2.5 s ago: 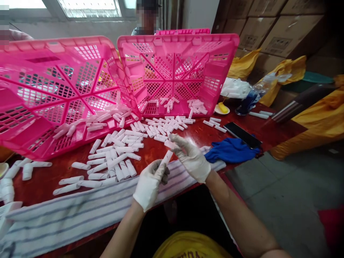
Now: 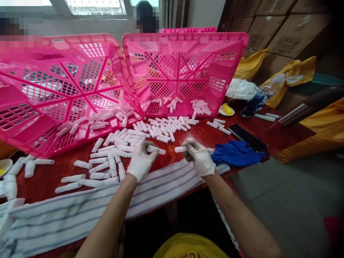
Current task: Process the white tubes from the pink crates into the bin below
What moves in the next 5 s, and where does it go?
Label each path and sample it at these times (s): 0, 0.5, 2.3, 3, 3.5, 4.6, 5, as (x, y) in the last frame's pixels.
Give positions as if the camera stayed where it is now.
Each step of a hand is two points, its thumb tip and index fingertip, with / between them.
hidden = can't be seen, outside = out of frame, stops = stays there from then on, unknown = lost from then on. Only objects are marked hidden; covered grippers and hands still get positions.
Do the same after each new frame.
white tube casing: (156, 150) (166, 163) hidden hidden hidden hidden hidden
white tube casing: hidden (136, 173) (147, 162) (166, 162) hidden hidden hidden
white tube casing: hidden (123, 172) (123, 172) (123, 172) hidden (160, 165) (164, 162)
short white tube insert: hidden hidden hidden hidden (162, 139) (172, 158) hidden
left hand: (158, 150)/(155, 147) (169, 163)/(170, 160) (150, 159)/(146, 151) (161, 160)/(166, 174) (124, 176)/(134, 167) (165, 164)/(164, 161) (165, 164)/(162, 160)

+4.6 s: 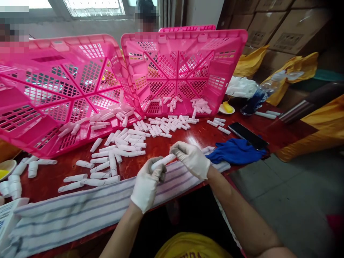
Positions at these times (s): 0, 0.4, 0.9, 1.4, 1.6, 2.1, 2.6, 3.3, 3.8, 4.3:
white tube casing: (160, 163) (163, 161) (165, 157) (169, 159) (169, 159) (173, 163) (187, 177) hidden hidden hidden
white tube casing: hidden hidden hidden hidden hidden hidden hidden hidden (151, 154) (167, 164)
left hand: (164, 163)/(164, 160) (164, 162)/(162, 159) (164, 167)/(160, 159) (171, 164)/(168, 159) (169, 164)/(168, 161) (175, 167)/(171, 162) (182, 173)/(191, 187) (137, 156)/(139, 152) (153, 153)/(154, 149) (170, 168)/(167, 162)
right hand: (171, 149)/(170, 153) (174, 148)/(175, 149) (171, 143)/(174, 151) (177, 153)/(175, 151) (176, 155)/(175, 150) (179, 157)/(178, 153) (193, 162)/(191, 163) (176, 142)/(175, 137) (167, 139)/(166, 142) (170, 152)/(170, 156)

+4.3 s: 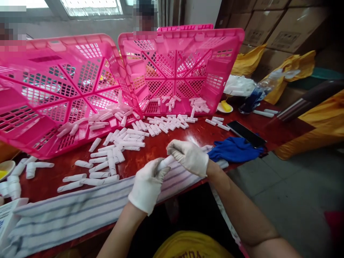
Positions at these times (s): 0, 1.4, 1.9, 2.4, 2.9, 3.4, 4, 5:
white tube casing: hidden hidden hidden (158, 158) (165, 156) (167, 159) (167, 157) hidden
short white tube insert: hidden hidden hidden (175, 132) (186, 142) hidden hidden hidden
left hand: (168, 167)/(165, 161) (138, 151)/(140, 144) (136, 149)/(132, 145) (158, 159)/(156, 156) (167, 159)/(165, 156) (168, 163)/(166, 159) (166, 162)/(163, 158) (148, 154)/(147, 152)
right hand: (168, 151)/(168, 154) (228, 171)/(228, 173) (175, 121)/(174, 125) (177, 135)/(176, 134) (183, 144)/(186, 135) (176, 143)/(169, 147) (174, 144)/(176, 149) (167, 134)/(166, 134)

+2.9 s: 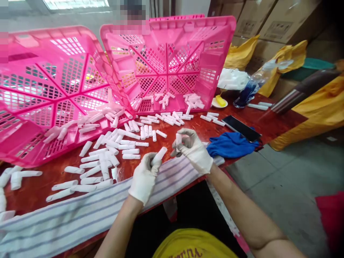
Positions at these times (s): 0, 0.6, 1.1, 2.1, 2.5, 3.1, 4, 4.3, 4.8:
white tube casing: (131, 156) (131, 156) (131, 156) (135, 157) (157, 163) (161, 166) hidden hidden hidden
white tube casing: hidden hidden hidden hidden (126, 152) (126, 152) (133, 155) (146, 158) (150, 155)
short white tube insert: (154, 135) (154, 135) (154, 135) (154, 135) (154, 135) (154, 135) (159, 142) (160, 145) hidden
left hand: (161, 160)/(159, 157) (161, 164)/(159, 160) (159, 164)/(157, 159) (140, 156)/(140, 154) (159, 166)/(159, 160) (162, 166)/(167, 169) (139, 157)/(131, 155) (152, 160)/(146, 160) (154, 162)/(155, 158)
right hand: (176, 144)/(179, 133) (168, 144)/(161, 147) (166, 144)/(169, 149) (160, 134)/(160, 134) (156, 151)/(161, 153) (165, 156)/(166, 160) (155, 135)/(156, 135) (159, 134)/(167, 132) (156, 142)/(158, 146)

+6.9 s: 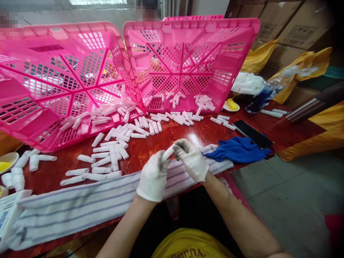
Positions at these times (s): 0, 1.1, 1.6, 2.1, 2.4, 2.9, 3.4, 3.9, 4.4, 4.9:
white tube casing: hidden hidden (133, 146) (159, 149) (162, 151) (164, 159) (166, 161) hidden hidden hidden
short white tube insert: hidden hidden (163, 139) (167, 134) (171, 140) hidden hidden hidden hidden hidden
white tube casing: hidden hidden hidden (124, 166) (124, 166) (124, 166) (124, 166) (124, 166) (143, 150) (158, 160)
short white tube insert: hidden hidden hidden hidden hidden hidden hidden hidden (179, 124) (171, 151)
left hand: (168, 160)/(164, 152) (126, 161)/(131, 160) (138, 146)/(136, 140) (161, 152)/(159, 149) (160, 159)/(155, 151) (160, 160)/(168, 169) (162, 160)/(170, 172) (152, 161)/(151, 152) (152, 151)/(151, 149) (167, 162)/(163, 157)

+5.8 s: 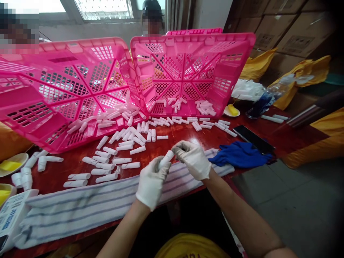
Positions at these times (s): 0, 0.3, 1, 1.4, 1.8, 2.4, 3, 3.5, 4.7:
white tube casing: (166, 160) (171, 168) (183, 173) hidden hidden hidden hidden hidden hidden
white tube casing: (131, 166) (131, 166) (131, 166) (133, 166) (144, 157) (160, 155) (165, 156) (169, 154) hidden
short white tube insert: (162, 137) (162, 137) (162, 137) (162, 137) (161, 135) (177, 143) hidden hidden hidden
white tube casing: hidden hidden hidden hidden hidden (123, 158) (123, 158) (123, 158) (148, 151)
left hand: (168, 162)/(167, 163) (167, 164)/(176, 176) (175, 167)/(181, 184) (138, 164)/(138, 161) (147, 156)/(141, 149) (163, 154)/(156, 152) (164, 161)/(167, 165) (167, 164)/(162, 155) (151, 151)/(148, 149)
right hand: (172, 147)/(175, 153) (177, 153)/(179, 155) (187, 164)/(183, 165) (207, 149)/(210, 148) (163, 138)/(158, 135) (177, 143)/(185, 140) (173, 146)/(175, 147) (175, 142)/(176, 150) (198, 126)/(198, 124)

